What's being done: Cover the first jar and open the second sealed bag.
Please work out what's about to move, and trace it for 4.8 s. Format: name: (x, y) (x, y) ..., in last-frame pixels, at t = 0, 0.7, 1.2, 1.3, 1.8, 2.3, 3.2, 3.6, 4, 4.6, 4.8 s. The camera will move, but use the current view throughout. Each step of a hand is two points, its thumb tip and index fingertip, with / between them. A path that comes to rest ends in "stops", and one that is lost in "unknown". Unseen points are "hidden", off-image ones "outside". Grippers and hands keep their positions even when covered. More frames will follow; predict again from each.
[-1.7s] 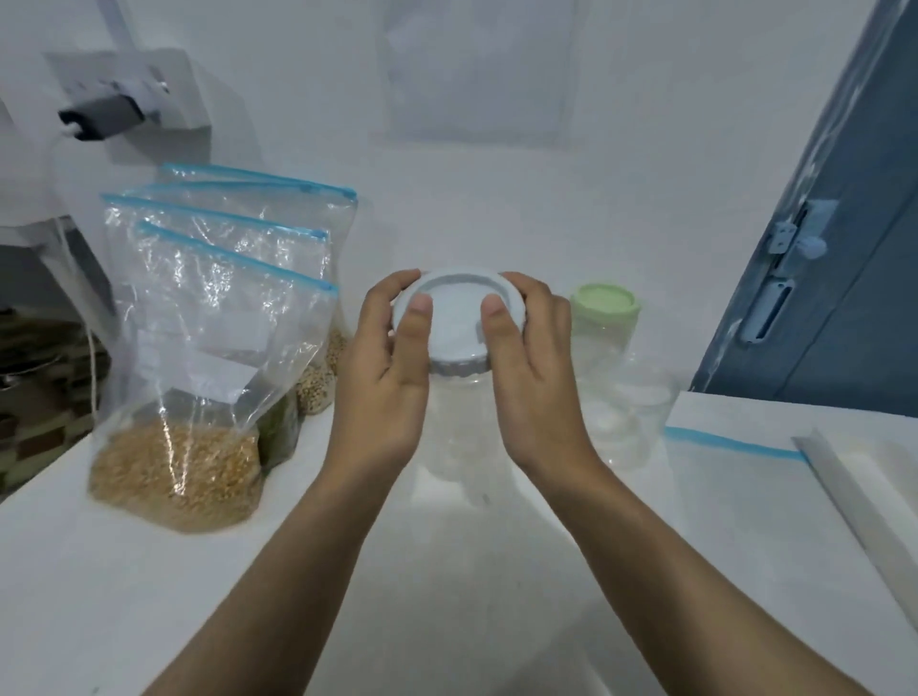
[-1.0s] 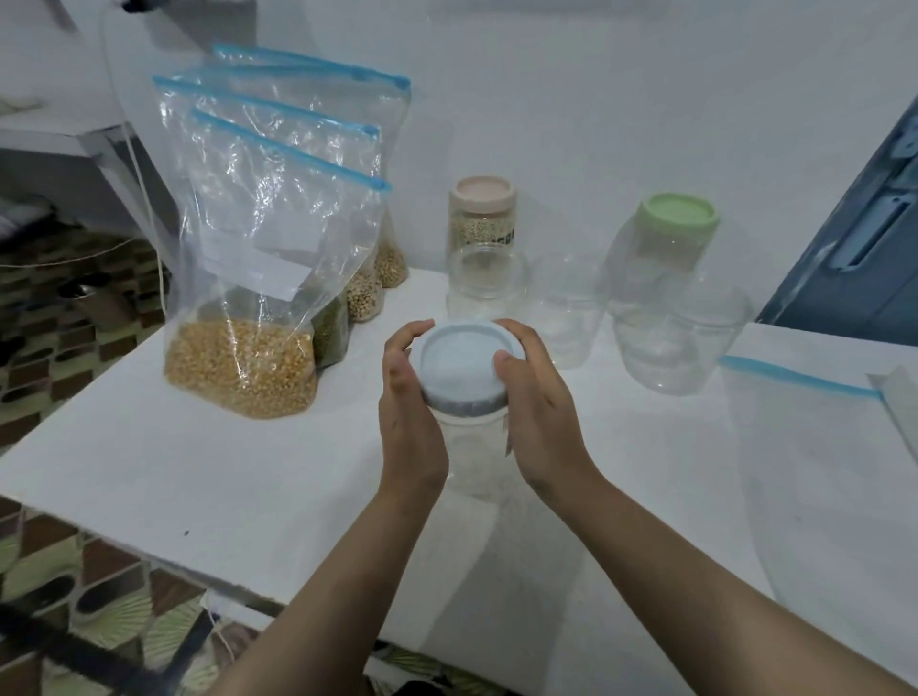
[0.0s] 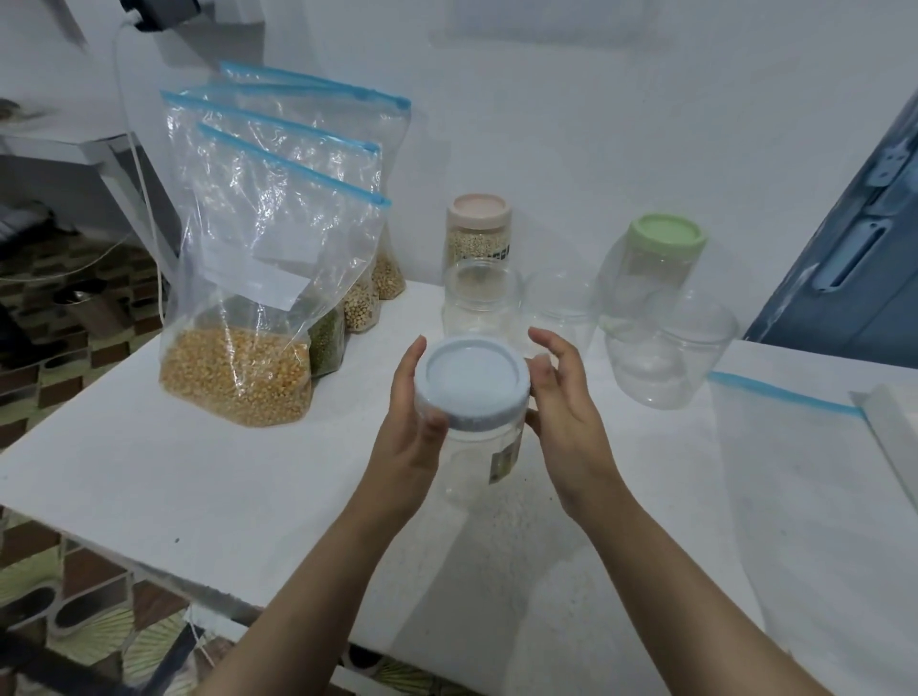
clear plastic jar with label: (473, 443) (473, 447) (475, 448) (476, 447) (506, 415) (541, 405) stops
light blue jar lid: (472, 380) (474, 379) (473, 380) (475, 377) (609, 380) (623, 455) stops
zip bag of yellow corn kernels: (257, 287) (257, 287) (257, 287) (257, 287) (257, 287) (257, 287) (257, 287) (257, 287) (235, 286) (261, 278) (324, 310)
left hand: (446, 398)/(425, 335) (451, 398)/(442, 333) (452, 403)/(437, 329) (456, 407)/(439, 331) (496, 390)/(473, 341) (534, 375)/(514, 331) (170, 228)/(154, 185) (176, 247)/(153, 223) (164, 248)/(142, 209) (138, 230)/(112, 181) (201, 255)/(174, 198)
right hand: (542, 355)/(521, 333) (508, 385)/(508, 325) (469, 410)/(502, 287) (471, 405)/(502, 285) (627, 379)/(627, 331) (613, 465)/(640, 412) (310, 247)/(309, 214) (283, 278)/(326, 264) (265, 281)/(295, 239) (330, 279)/(349, 220) (410, 313)/(434, 246)

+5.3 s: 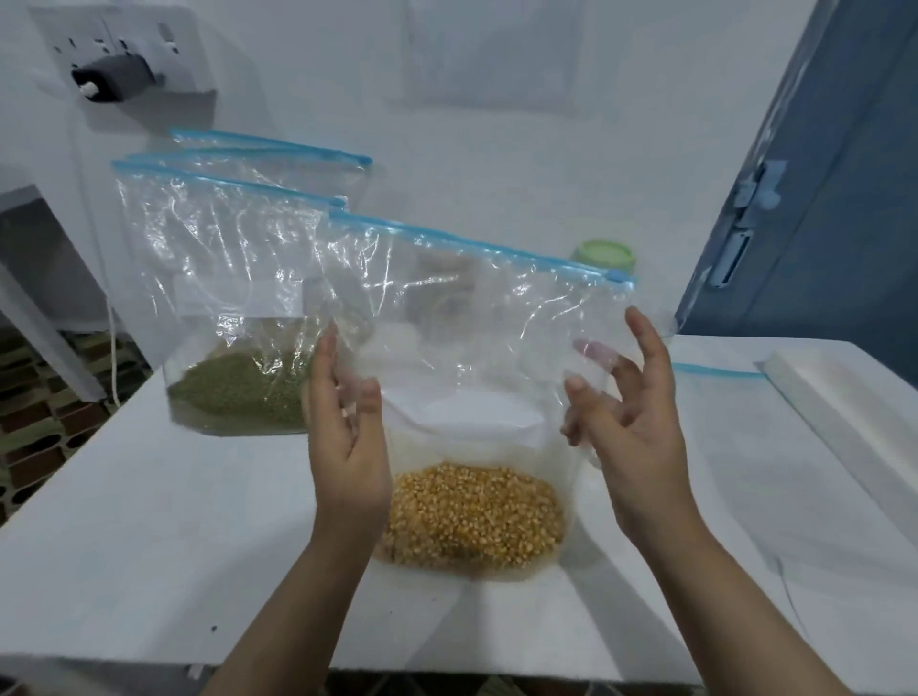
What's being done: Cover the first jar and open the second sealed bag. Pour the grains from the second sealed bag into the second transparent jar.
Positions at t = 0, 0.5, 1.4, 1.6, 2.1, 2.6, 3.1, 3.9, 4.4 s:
zip bag of yellow corn kernels: (470, 406) (473, 410) (468, 419) (463, 420) (462, 414) (454, 402) (451, 355) (392, 339) (392, 338)
left hand: (369, 379)/(336, 330) (508, 286)/(498, 242) (350, 259)/(360, 248) (327, 267)/(335, 259) (338, 217)/(346, 200) (376, 304)/(334, 240) (355, 303)/(351, 274) (269, 315)/(260, 286) (263, 289)/(273, 273)
right hand: (574, 379)/(625, 310) (567, 287)/(582, 221) (616, 281)/(612, 252) (612, 288)/(607, 259) (544, 317)/(519, 275) (499, 261)/(457, 215) (499, 210)/(453, 147) (470, 284)/(439, 203) (487, 291)/(480, 217)

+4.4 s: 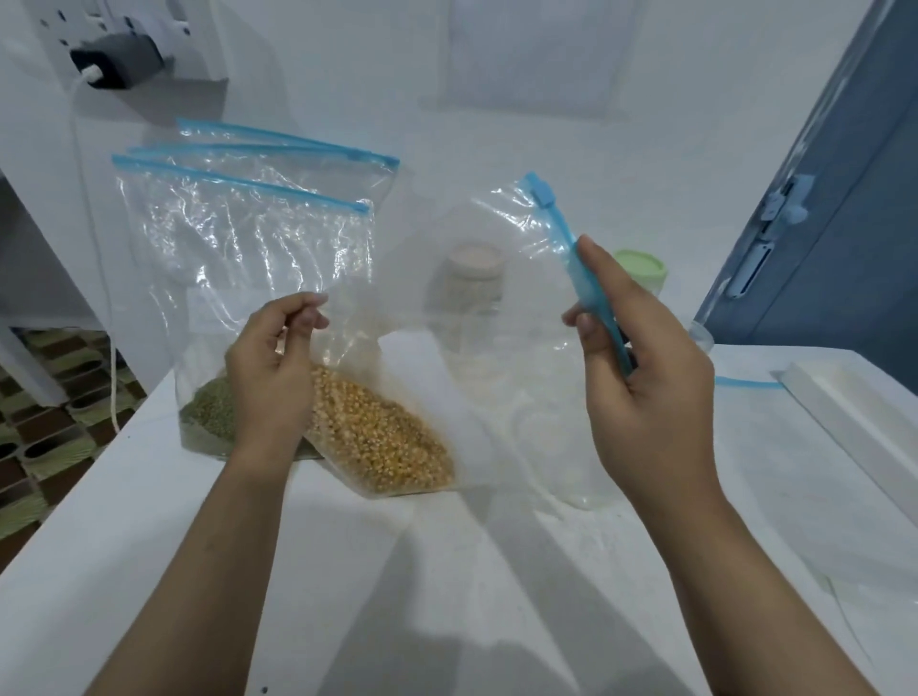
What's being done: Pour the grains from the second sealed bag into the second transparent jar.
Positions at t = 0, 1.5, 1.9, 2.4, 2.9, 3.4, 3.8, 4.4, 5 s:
zip bag of yellow corn kernels: (459, 366) (467, 393) (464, 361) (488, 253) (506, 248) (510, 232) (516, 223) (529, 219) (536, 206)
left hand: (308, 309)/(324, 293) (325, 351)/(304, 330) (313, 311)/(289, 288) (328, 177)/(310, 150) (347, 142)/(327, 109) (349, 85)/(330, 53) (362, 66)/(343, 29) (384, 32)/outside outside
right hand: (589, 324)/(592, 246) (591, 352)/(573, 276) (599, 283)/(586, 204) (673, 132)/(683, 37) (675, 140)/(695, 71) (684, 153)/(710, 89) (690, 156)/(726, 90) (694, 163)/(748, 93) (707, 156)/(768, 78)

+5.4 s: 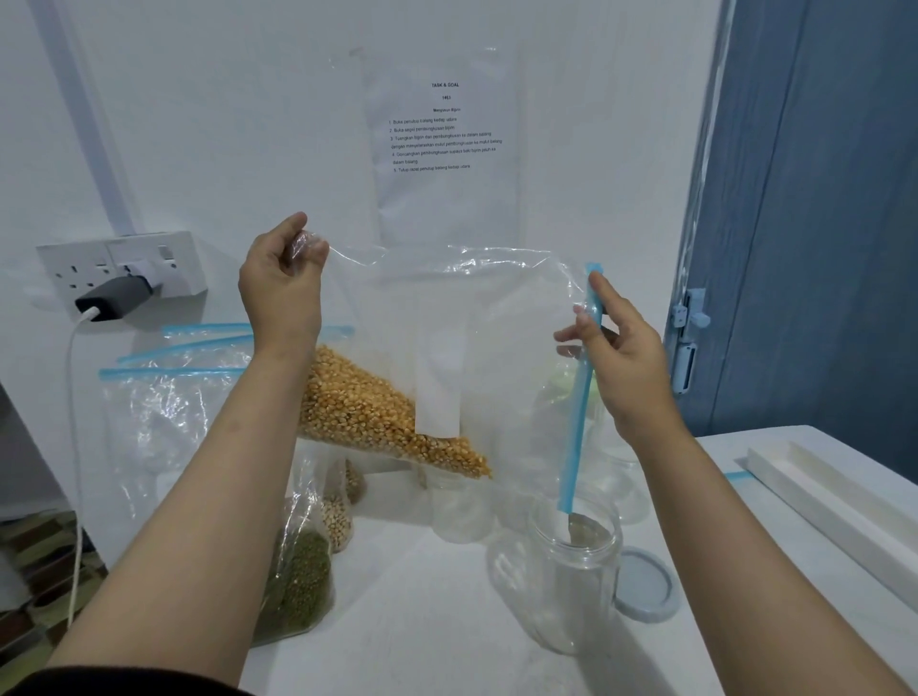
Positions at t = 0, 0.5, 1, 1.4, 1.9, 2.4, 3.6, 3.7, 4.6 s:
left hand: (321, 243)/(303, 218) (319, 240)/(299, 214) (323, 235)/(302, 208) (324, 223)/(304, 195) (329, 212)/(308, 181) (329, 209)/(305, 177) (328, 192)/(298, 158) (330, 192)/(299, 155) (338, 184)/(306, 143)
right hand: (583, 313)/(595, 270) (613, 316)/(613, 262) (610, 333)/(592, 294) (589, 333)/(608, 279) (590, 338)/(620, 282) (586, 335)/(620, 278) (582, 344)/(627, 282) (584, 346)/(630, 282) (589, 352)/(635, 290)

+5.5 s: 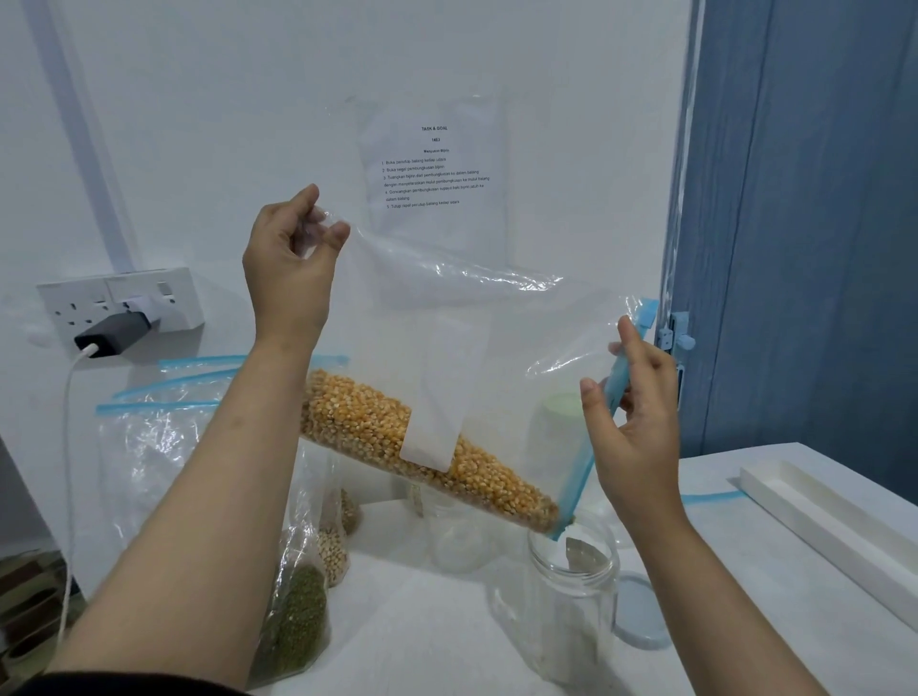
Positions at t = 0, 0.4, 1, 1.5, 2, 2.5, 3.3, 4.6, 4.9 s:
left hand: (343, 224)/(313, 183) (346, 227)/(319, 188) (348, 224)/(322, 187) (351, 221)/(322, 185) (354, 216)/(324, 179) (358, 213)/(327, 173) (364, 213)/(334, 174) stops
right hand: (588, 378)/(620, 318) (594, 377)/(626, 317) (597, 378)/(628, 321) (601, 381)/(636, 322) (602, 384)/(641, 325) (607, 386)/(645, 326) (609, 386)/(641, 326) (615, 394)/(644, 331) (614, 393)/(642, 330)

